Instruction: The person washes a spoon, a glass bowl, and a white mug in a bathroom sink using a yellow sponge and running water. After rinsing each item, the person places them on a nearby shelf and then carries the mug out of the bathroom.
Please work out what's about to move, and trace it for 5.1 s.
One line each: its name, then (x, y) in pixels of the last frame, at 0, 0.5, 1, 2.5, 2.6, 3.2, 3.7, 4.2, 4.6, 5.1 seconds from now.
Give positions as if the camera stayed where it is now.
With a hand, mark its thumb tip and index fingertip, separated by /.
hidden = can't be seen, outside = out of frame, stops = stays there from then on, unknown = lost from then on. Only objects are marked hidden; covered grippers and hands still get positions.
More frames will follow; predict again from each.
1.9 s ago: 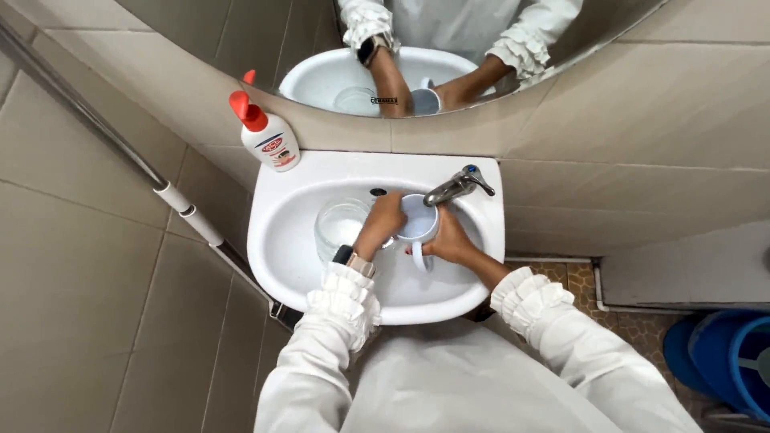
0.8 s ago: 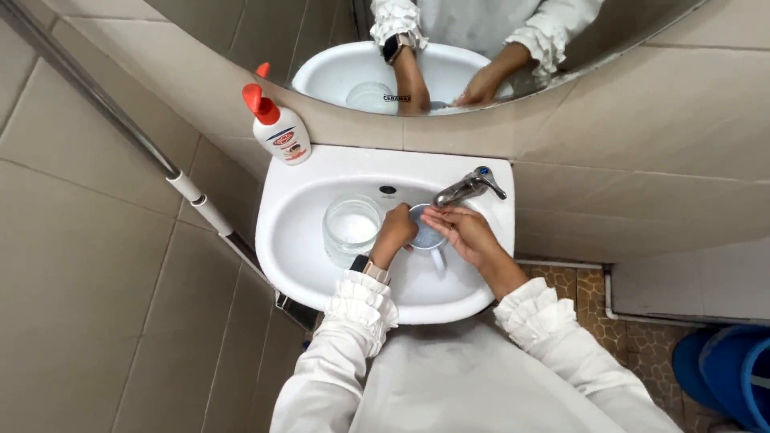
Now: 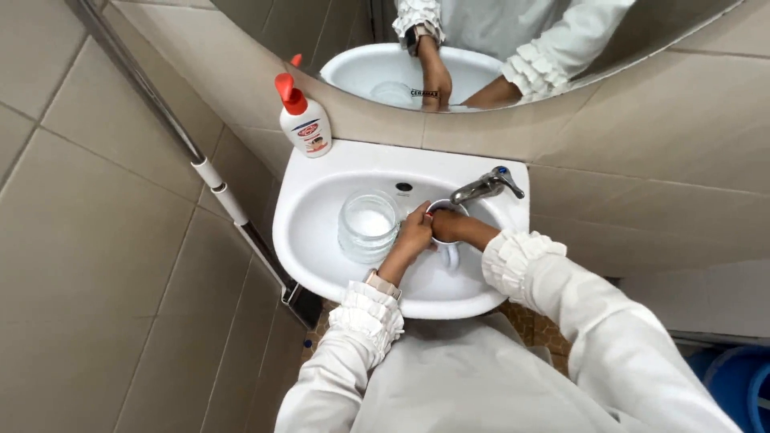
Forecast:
white mug with black logo: (446, 225) (452, 225) (462, 249) (436, 231) (437, 230) (449, 242) (460, 242) (453, 226) (456, 226) (451, 218)
left hand: (428, 213)/(431, 203) (436, 220)/(436, 206) (451, 234)/(455, 241) (409, 220)/(414, 229) (409, 218)/(414, 228) (433, 219)/(427, 228) (478, 221)/(453, 222) (442, 217)/(437, 209) (444, 216)/(435, 221) (431, 210)/(429, 201)
right hand: (432, 235)/(430, 237) (466, 255)/(471, 212) (471, 220)/(457, 248) (470, 208)/(455, 208) (467, 202)/(454, 199) (453, 224)/(459, 209) (476, 230)/(476, 240) (470, 255)/(472, 254) (472, 240)/(473, 253) (470, 224)/(466, 238)

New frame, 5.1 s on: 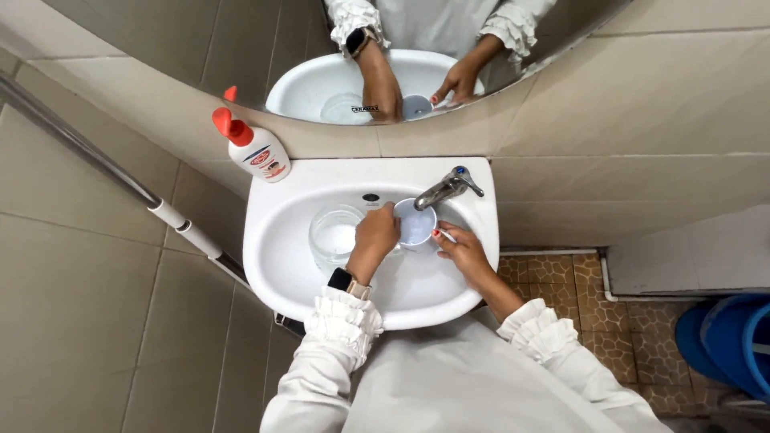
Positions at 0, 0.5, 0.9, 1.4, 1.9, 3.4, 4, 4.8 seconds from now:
white mug with black logo: (415, 225) (411, 232) (412, 229) (405, 236) (412, 233) (400, 239) (419, 238) (417, 240)
left hand: (395, 219)/(392, 210) (442, 242)/(433, 241) (432, 232)/(428, 235) (425, 242)/(420, 241) (392, 225)/(389, 205) (420, 231)/(394, 216) (421, 263)/(414, 210) (428, 244)/(407, 200)
right hand: (434, 228)/(433, 242) (432, 236)/(434, 245) (431, 235)/(432, 240) (428, 237)/(429, 246) (433, 226)/(440, 246) (417, 215)/(414, 208) (430, 227)/(441, 233) (432, 222)/(438, 232)

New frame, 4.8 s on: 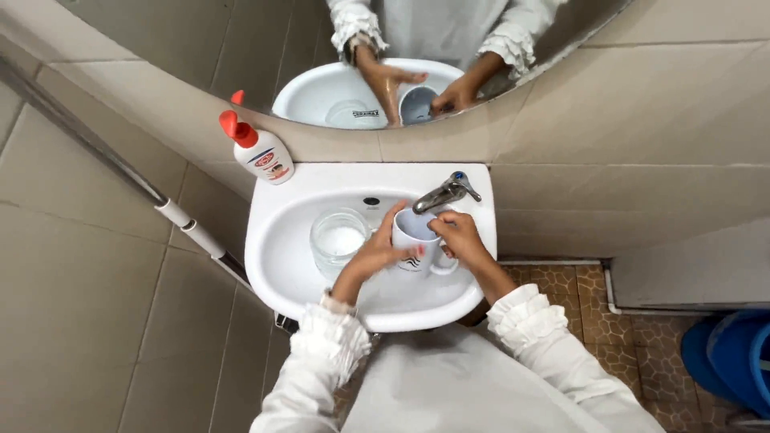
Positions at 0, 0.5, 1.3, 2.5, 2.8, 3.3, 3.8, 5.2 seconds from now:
white mug with black logo: (415, 241) (391, 238) (417, 245) (408, 247) (404, 253) (396, 305) outside outside
left hand: (425, 244)/(406, 202) (404, 264)/(392, 222) (440, 263)/(392, 225) (417, 258)/(396, 214) (395, 236)/(377, 233) (366, 422)/(334, 430) outside unknown
right hand: (431, 224)/(437, 234) (395, 205)/(389, 203) (415, 203)/(409, 203) (442, 226)/(424, 224) (420, 252)/(392, 250) (417, 317)/(372, 292) outside outside

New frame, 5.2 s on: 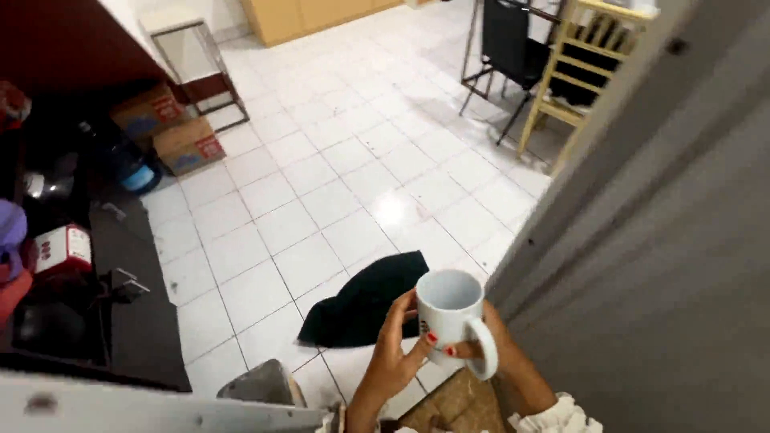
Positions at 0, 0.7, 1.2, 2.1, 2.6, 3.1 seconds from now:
white mug with black logo: (451, 318) (311, 131) (197, 139) outside outside outside
left hand: (431, 334)/(417, 289) (302, 134)/(287, 122) (205, 133)/(164, 141) outside outside outside
right hand: (446, 350)/(445, 293) (317, 151)/(311, 128) (221, 152)/(187, 143) outside outside outside

